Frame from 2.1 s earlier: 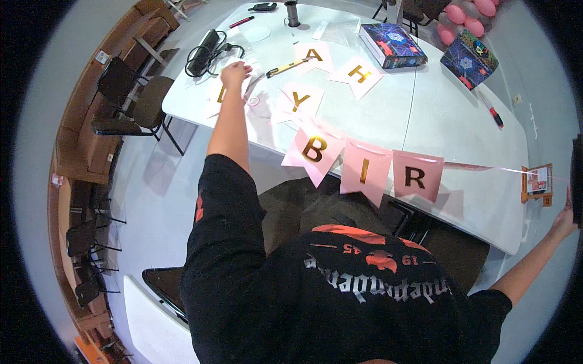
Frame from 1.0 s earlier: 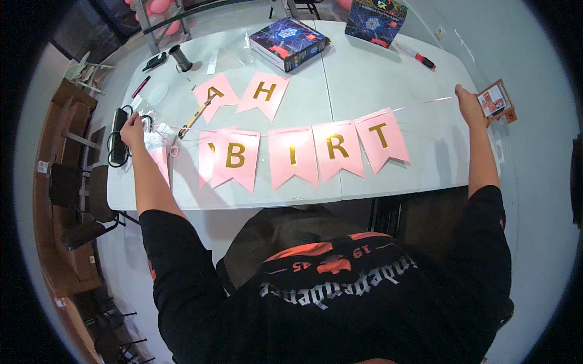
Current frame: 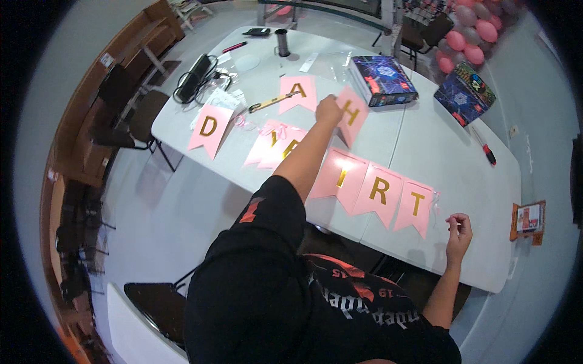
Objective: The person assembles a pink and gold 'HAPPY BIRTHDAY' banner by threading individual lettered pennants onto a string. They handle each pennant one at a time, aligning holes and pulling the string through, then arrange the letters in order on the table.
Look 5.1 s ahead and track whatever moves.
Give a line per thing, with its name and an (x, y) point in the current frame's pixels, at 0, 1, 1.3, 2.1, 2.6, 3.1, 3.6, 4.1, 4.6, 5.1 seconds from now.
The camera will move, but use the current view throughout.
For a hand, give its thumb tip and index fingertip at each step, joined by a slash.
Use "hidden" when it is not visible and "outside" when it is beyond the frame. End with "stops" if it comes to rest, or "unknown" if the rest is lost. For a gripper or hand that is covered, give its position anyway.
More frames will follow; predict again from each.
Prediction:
pink pennant with gold H: (351, 115) (344, 248) (349, 262) (365, 255) (356, 252) (351, 256) (339, 267) (339, 267) (344, 265) (352, 242)
thin pink ribbon: (437, 202) (417, 231) (418, 235) (418, 228) (417, 225) (415, 230) (408, 240) (397, 242) (390, 238) (440, 220)
left hand: (347, 112)/(334, 100) (322, 225)/(329, 225) (338, 235)/(341, 234) (359, 236)/(360, 233) (353, 230)/(356, 222) (339, 233)/(340, 224) (342, 247)/(346, 238) (350, 244)/(351, 239) (345, 251)/(353, 239) (335, 224)/(336, 223)
right hand: (452, 217)/(453, 218) (362, 236)/(363, 235) (363, 247)/(364, 244) (381, 229)/(381, 227) (393, 221)/(391, 220) (387, 239)/(385, 236) (365, 249)/(363, 247) (358, 250)/(359, 245) (362, 242)/(363, 240) (463, 220)/(466, 217)

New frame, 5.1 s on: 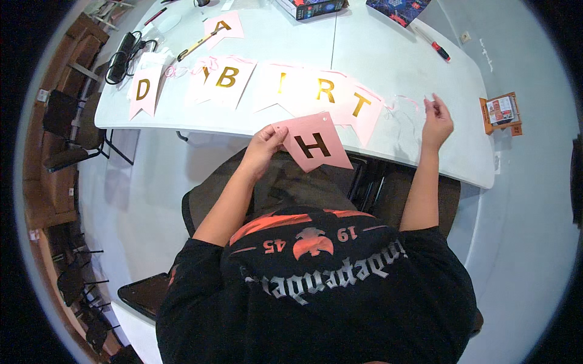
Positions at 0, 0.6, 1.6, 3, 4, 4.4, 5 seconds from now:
pink pennant with gold H: (312, 145) (331, 162) (334, 163) (340, 161) (380, 172) (396, 121) (414, 100)
pink pennant with gold B: (228, 78) (228, 78) (228, 78) (228, 78) (225, 76) (229, 81) (161, 84)
pink pennant with gold T: (361, 106) (361, 106) (361, 106) (361, 106) (361, 106) (361, 106) (373, 98)
thin pink ribbon: (403, 106) (381, 104) (382, 106) (355, 128) (391, 122) (414, 82) (245, 63)
left hand: (288, 130)/(290, 131) (325, 117)/(331, 120) (336, 124)/(339, 118) (336, 131)/(337, 119) (257, 84)/(245, 68) (231, 81)/(205, 75) (154, 82)/(142, 84)
right hand: (428, 100)/(430, 98) (347, 124)/(347, 112) (347, 123)/(349, 114) (345, 131)/(346, 125) (406, 89)/(406, 87) (438, 51)/(437, 52) (374, 90)/(373, 81)

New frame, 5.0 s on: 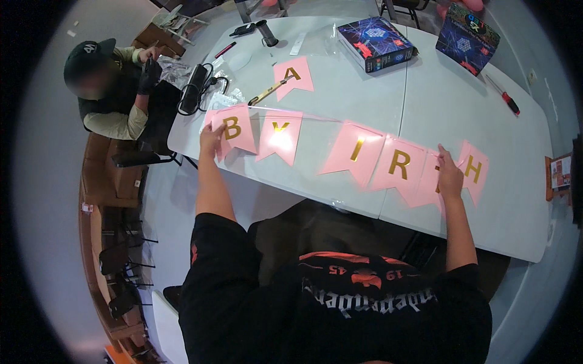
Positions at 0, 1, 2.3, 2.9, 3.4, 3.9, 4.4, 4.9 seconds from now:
pink pennant with gold H: (473, 169) (473, 169) (473, 169) (473, 169) (473, 169) (480, 185) (445, 163) (432, 165)
pink pennant with gold I: (356, 150) (360, 156) (274, 127) stops
pink pennant with gold R: (399, 165) (399, 165) (406, 172) (379, 158) (312, 135) stops
pink pennant with gold T: (435, 176) (442, 179) (443, 178) (442, 181) (446, 182) (443, 181) (340, 137) (353, 147)
thin pink ribbon: (314, 117) (390, 136) (353, 119) (418, 143) (417, 143) (384, 143) (490, 151) (498, 169)
left hand: (226, 124)/(214, 122) (354, 144)/(357, 127) (397, 165)/(403, 137) (365, 136)/(371, 126) (388, 140)/(400, 118) (431, 177)/(444, 149) (350, 124)/(356, 111) (416, 166)/(425, 139)
right hand: (440, 158)/(441, 146) (449, 159)/(450, 148) (451, 159)/(452, 157) (450, 159)/(451, 157) (469, 159)/(470, 156) (551, 132)/(550, 127) (549, 136)/(549, 131) unknown

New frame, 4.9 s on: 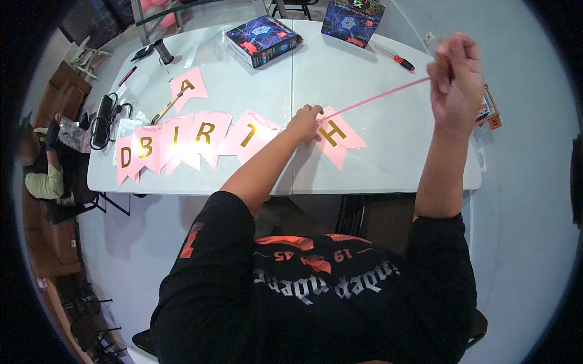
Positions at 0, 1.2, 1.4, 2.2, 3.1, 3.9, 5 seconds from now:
pink pennant with gold H: (333, 135) (331, 143) (329, 144) (329, 141) (328, 151) (330, 150) (328, 161)
thin pink ribbon: (378, 96) (363, 158) (350, 151) (345, 147) (336, 158) (332, 159) (337, 141)
left hand: (317, 139)/(319, 113) (326, 137)/(317, 111) (326, 137)/(315, 112) (326, 137)/(319, 111) (327, 130)/(324, 120) (330, 129)/(329, 121) (328, 127)/(332, 128)
right hand: (460, 44)/(450, 35) (375, 132)/(373, 130) (348, 127)/(348, 128) (343, 116)/(342, 119) (332, 123)/(335, 122) (334, 122)/(344, 121) (337, 125)/(338, 128)

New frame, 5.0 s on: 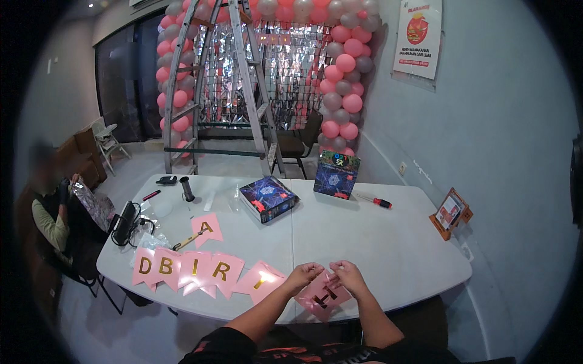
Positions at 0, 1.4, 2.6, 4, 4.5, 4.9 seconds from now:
pink pennant with gold H: (324, 297) (310, 315) (302, 302) (309, 298) stops
pink pennant with gold D: (145, 267) (145, 267) (145, 267) (122, 280) (250, 299) (284, 324)
thin pink ribbon: (330, 279) (336, 268) (383, 261) (349, 287) (317, 287) (319, 288)
left hand: (322, 270)/(325, 270) (326, 283)/(332, 276) (309, 288)/(325, 280) (127, 289)/(126, 293) (253, 318)/(248, 310) (257, 313)/(260, 301)
right hand: (329, 267)/(330, 269) (350, 228)/(342, 232) (468, 207)/(464, 207) (355, 270)/(352, 274) (294, 292)/(292, 293) (301, 306)/(299, 304)

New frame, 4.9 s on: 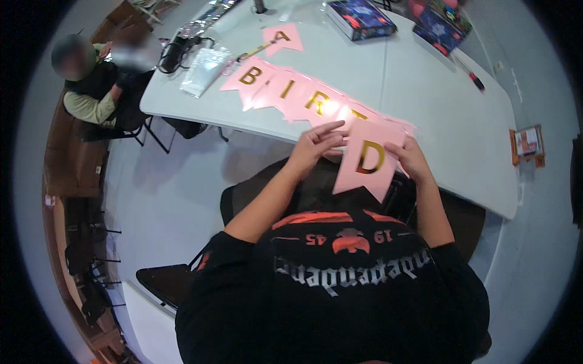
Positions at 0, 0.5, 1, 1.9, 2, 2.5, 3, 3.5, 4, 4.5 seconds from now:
pink pennant with gold D: (369, 158) (381, 163) (383, 178) (382, 162) (374, 165) (375, 184) (374, 188) (377, 177) (371, 155) (385, 175)
thin pink ribbon: (410, 129) (419, 136) (422, 136) (406, 155) (397, 155) (419, 135) (389, 163) (412, 157) (406, 150) (422, 137)
left hand: (336, 137)/(341, 123) (360, 142)/(357, 138) (366, 156)/(364, 151) (364, 147)/(360, 124) (369, 152)/(369, 135) (371, 157)/(371, 154) (369, 162)/(369, 160) (373, 154)/(373, 146) (341, 122)/(343, 117) (373, 134)/(373, 131)
right hand: (385, 143)/(381, 140) (389, 148)/(386, 147) (374, 154)/(372, 143) (396, 150)/(394, 148) (387, 154)/(386, 154) (385, 163)/(380, 151) (383, 163)/(380, 156) (401, 153)/(398, 148) (407, 135)/(400, 139) (393, 143)/(390, 151)

